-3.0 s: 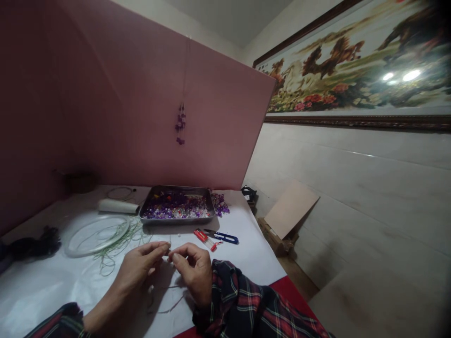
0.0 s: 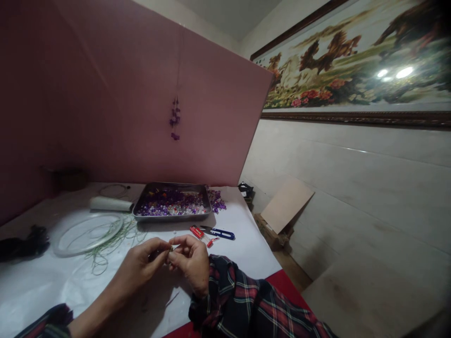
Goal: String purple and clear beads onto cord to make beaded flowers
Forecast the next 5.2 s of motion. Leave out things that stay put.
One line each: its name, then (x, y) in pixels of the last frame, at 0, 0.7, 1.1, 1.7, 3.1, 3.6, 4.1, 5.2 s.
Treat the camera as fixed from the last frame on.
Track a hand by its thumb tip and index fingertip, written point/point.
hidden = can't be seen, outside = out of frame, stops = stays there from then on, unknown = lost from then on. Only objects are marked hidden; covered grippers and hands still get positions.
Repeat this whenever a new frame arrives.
left hand: (172, 251)/(173, 256) (178, 253)/(170, 268) (180, 253)/(171, 266) (169, 244)/(165, 248) (174, 246)/(171, 250) (174, 245)/(171, 254) (174, 243)/(169, 254) (176, 250)/(175, 253)
right hand: (166, 254)/(169, 244) (184, 228)/(185, 233) (186, 224)/(186, 229) (162, 261)/(169, 263) (162, 256)/(173, 250) (168, 261)/(170, 260) (169, 262)/(171, 265) (176, 252)/(172, 252)

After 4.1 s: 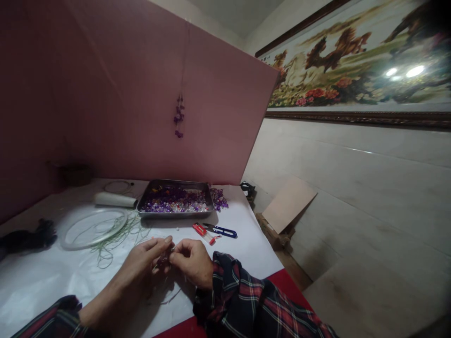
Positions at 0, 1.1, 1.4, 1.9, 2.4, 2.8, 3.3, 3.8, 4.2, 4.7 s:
thin green cord with beaded flower: (169, 253) (174, 250) (175, 250) (173, 249) (167, 255) (164, 255) (162, 255) (162, 254) (168, 252) (178, 253)
left hand: (177, 239)/(173, 250) (180, 247)/(179, 249) (178, 243)/(172, 250) (176, 240)/(170, 249) (172, 238)/(165, 247) (168, 238)/(164, 247) (167, 241)/(164, 249) (166, 244)/(162, 251) (172, 241)/(167, 242) (181, 245)/(181, 263)
right hand: (172, 258)/(174, 261) (180, 248)/(176, 248) (179, 248)/(178, 247) (178, 246)/(176, 253) (180, 245)/(177, 250) (180, 247)/(177, 252) (177, 250)/(175, 255) (177, 250)/(175, 256) (182, 242)/(182, 245) (184, 238)/(184, 243)

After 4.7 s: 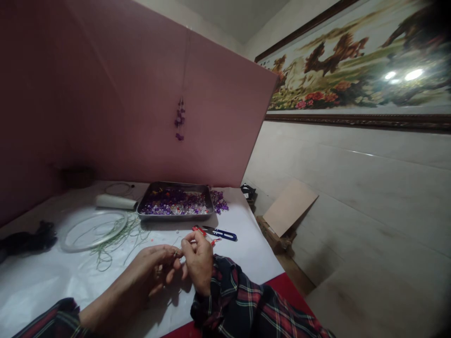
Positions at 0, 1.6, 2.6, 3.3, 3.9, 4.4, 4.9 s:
thin green cord with beaded flower: (178, 255) (178, 258) (178, 259) (165, 257) (165, 257) (166, 255) (176, 254)
left hand: (181, 248)/(180, 265) (178, 252)/(181, 262) (179, 252)/(177, 263) (172, 243)/(170, 252) unknown
right hand: (183, 241)/(183, 245) (182, 239)/(181, 246) (181, 241)/(180, 247) (174, 252)/(173, 258) (176, 259)/(172, 265) (182, 247)/(179, 252) (180, 244)/(177, 247)

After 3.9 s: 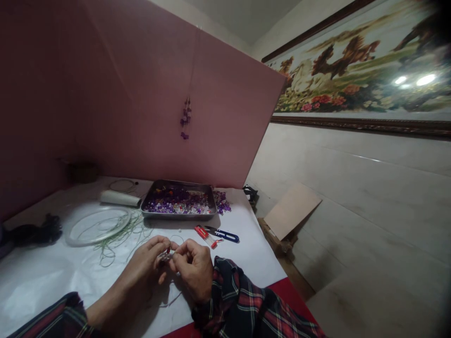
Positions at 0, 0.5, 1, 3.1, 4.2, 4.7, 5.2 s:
thin green cord with beaded flower: (168, 255) (169, 253) (179, 253) (184, 255) (163, 247) (165, 248) (177, 248)
right hand: (178, 258)/(175, 264) (185, 246)/(182, 251) (183, 243)/(180, 246) (206, 219)/(203, 225) (204, 227)/(199, 230) (203, 229)/(203, 224) (184, 236)/(183, 244)

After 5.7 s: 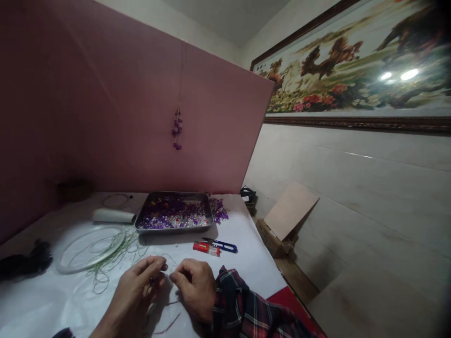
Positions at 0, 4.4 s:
left hand: (168, 258)/(162, 263) (179, 211)/(176, 206)
right hand: (171, 275)/(171, 285) (178, 243)/(176, 252)

